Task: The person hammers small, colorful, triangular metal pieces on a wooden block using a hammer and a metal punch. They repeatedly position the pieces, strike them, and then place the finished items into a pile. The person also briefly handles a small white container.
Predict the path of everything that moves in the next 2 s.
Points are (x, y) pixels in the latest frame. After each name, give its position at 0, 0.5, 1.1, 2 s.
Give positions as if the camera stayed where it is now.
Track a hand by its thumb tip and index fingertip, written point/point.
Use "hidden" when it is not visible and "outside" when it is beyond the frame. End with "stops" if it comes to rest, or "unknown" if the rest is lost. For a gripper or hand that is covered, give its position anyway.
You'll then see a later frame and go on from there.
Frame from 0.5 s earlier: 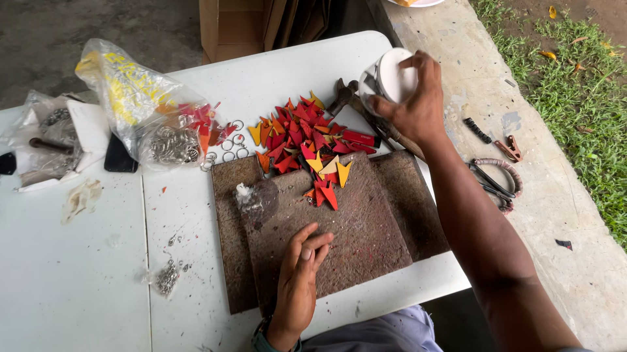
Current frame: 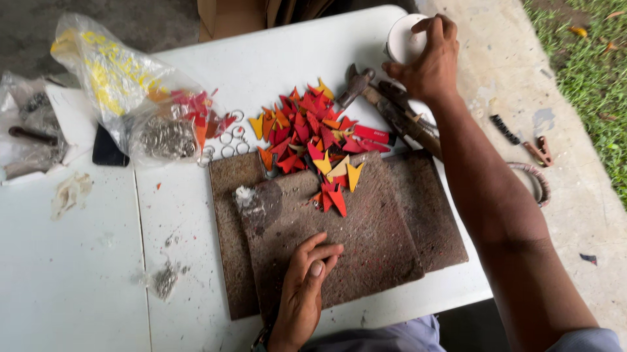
small round container with white lid: (409, 42) (414, 60) stops
left hand: (315, 258)/(323, 233) (324, 264)/(328, 236) (263, 272)/(239, 249) (268, 284)/(254, 274)
right hand: (386, 66)/(417, 21) (395, 80)/(430, 25) (414, 216)/(422, 192) (484, 157)/(483, 149)

